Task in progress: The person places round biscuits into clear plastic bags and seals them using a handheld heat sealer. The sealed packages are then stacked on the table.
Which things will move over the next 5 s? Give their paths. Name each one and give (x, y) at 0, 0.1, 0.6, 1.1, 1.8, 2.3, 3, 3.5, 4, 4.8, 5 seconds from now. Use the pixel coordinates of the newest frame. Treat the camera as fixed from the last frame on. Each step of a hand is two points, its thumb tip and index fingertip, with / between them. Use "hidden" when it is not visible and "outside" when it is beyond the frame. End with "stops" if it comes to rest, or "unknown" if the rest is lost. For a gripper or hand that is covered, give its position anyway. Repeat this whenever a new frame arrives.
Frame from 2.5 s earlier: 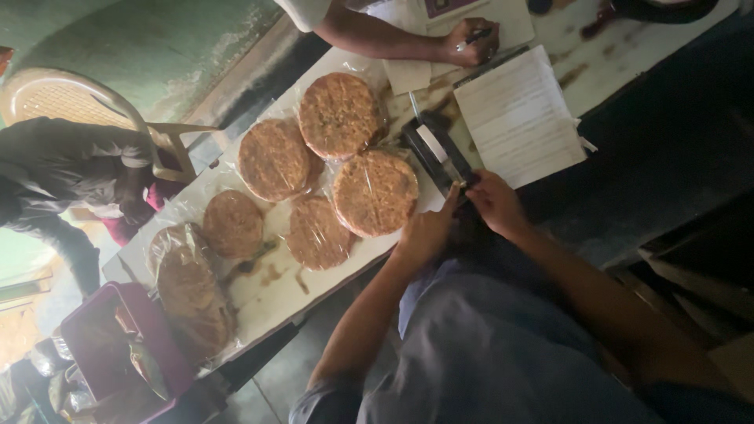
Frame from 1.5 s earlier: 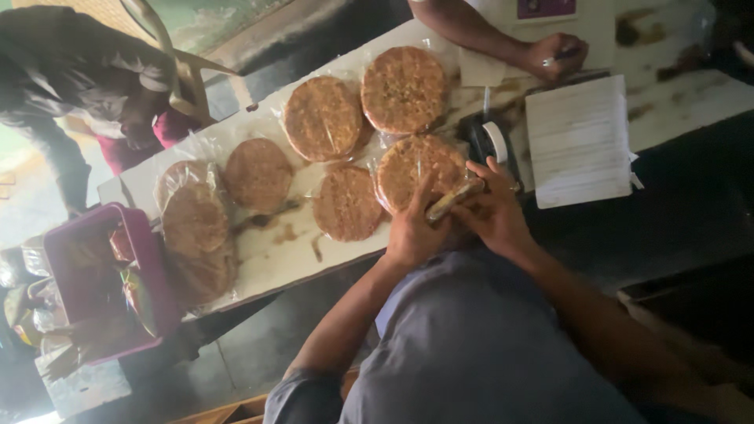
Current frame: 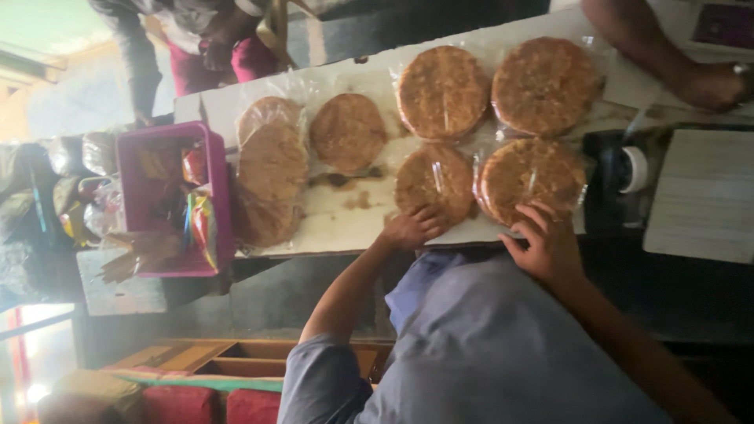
small round biscuit in clear bag: (349, 132) (349, 132) (347, 134) (368, 126) (371, 139) (435, 213) (474, 242) (491, 229) (506, 221) (520, 258) (506, 259)
left hand: (430, 240)/(445, 226) (432, 236)/(441, 222) (340, 160)/(339, 171) (351, 141)/(341, 150) (351, 157)/(345, 140) (398, 233)/(403, 204) (439, 249)/(451, 225) (423, 223)/(433, 218) (462, 230)/(450, 172) (500, 267)/(505, 257) (495, 266)/(493, 253)
right hand: (503, 235)/(519, 230) (503, 237)/(518, 230) (505, 242)/(519, 233) (511, 239)/(527, 234) (523, 229)/(541, 221) (494, 206)/(484, 182) (547, 240)/(521, 203) (559, 221)/(531, 209) (556, 225)/(525, 215) (505, 270)/(507, 229) (499, 277)/(492, 261)

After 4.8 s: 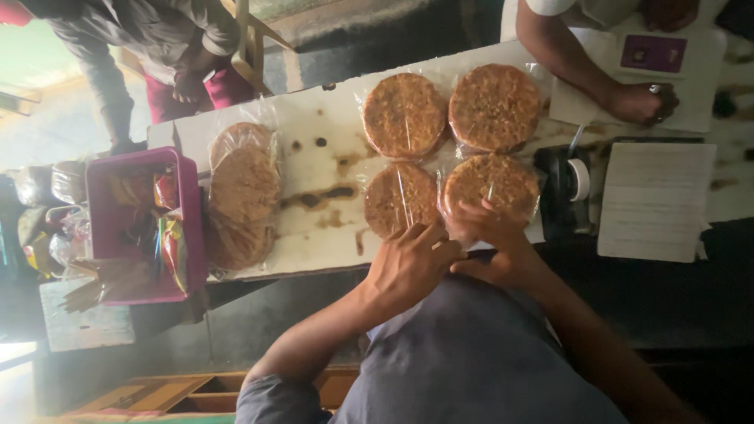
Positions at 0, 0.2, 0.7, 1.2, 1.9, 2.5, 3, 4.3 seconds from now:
small round biscuit in clear bag: (469, 250) (457, 252) (444, 263) (469, 245) (510, 291) (532, 210) (545, 258) (536, 238)
left hand: (451, 259)/(454, 249) (448, 260)/(446, 248) (430, 241)/(431, 224) (452, 263)/(459, 250) (483, 291)/(499, 281) (530, 226)/(519, 208) (534, 262)/(545, 229) (531, 224)/(523, 174)
right hand: (460, 264)/(459, 226) (455, 271)/(447, 257) (461, 276)/(455, 260) (485, 255)/(504, 236) (498, 294)/(479, 217) (516, 224)/(548, 196) (556, 204)/(556, 203) (551, 238)/(556, 225)

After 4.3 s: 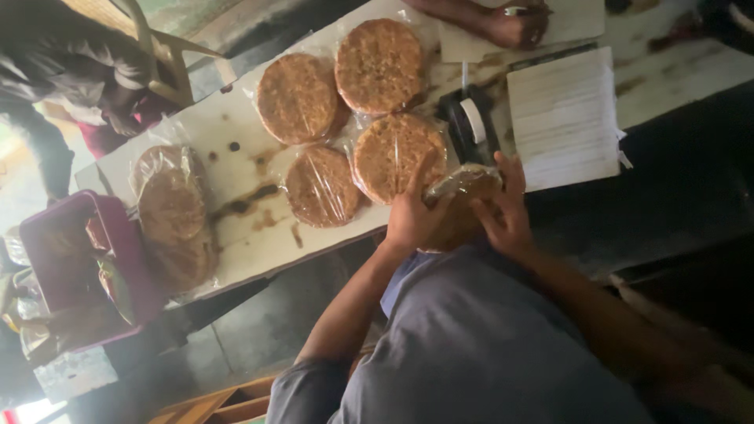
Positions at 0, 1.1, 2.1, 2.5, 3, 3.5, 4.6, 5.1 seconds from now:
small round biscuit in clear bag: (457, 208) (347, 230) (312, 192) (328, 192) (327, 194) (334, 199) (327, 199) (326, 195)
stack of large bagged biscuits: (398, 158) (398, 158) (398, 158) (404, 167) (406, 172) (403, 177) (402, 175) (388, 168)
left hand: (449, 196)/(425, 148) (328, 225)/(301, 189) (318, 217)/(290, 199) (294, 207)/(286, 193) (300, 193)/(286, 189) (304, 195)/(293, 193) (305, 201)/(290, 191) (306, 208)/(302, 204)
right hand: (474, 204)/(476, 191) (357, 221)/(373, 208) (389, 199)/(407, 167) (405, 164)/(422, 147) (410, 169)/(428, 152) (404, 175)/(424, 154) (405, 169)/(419, 151) (410, 169)/(420, 157)

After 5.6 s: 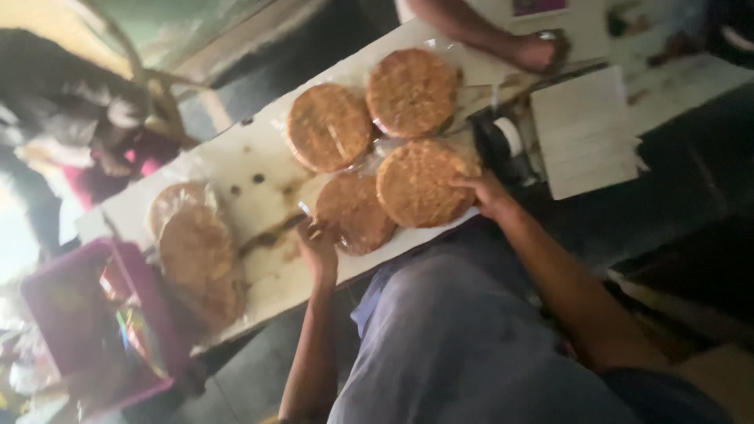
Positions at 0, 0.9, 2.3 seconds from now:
stack of large bagged biscuits: (426, 183) (436, 182) outside
left hand: (329, 227)/(312, 220) (320, 213)/(318, 203) (370, 183)/(363, 168)
right hand: (451, 181)/(450, 166) (460, 182)/(457, 168) outside

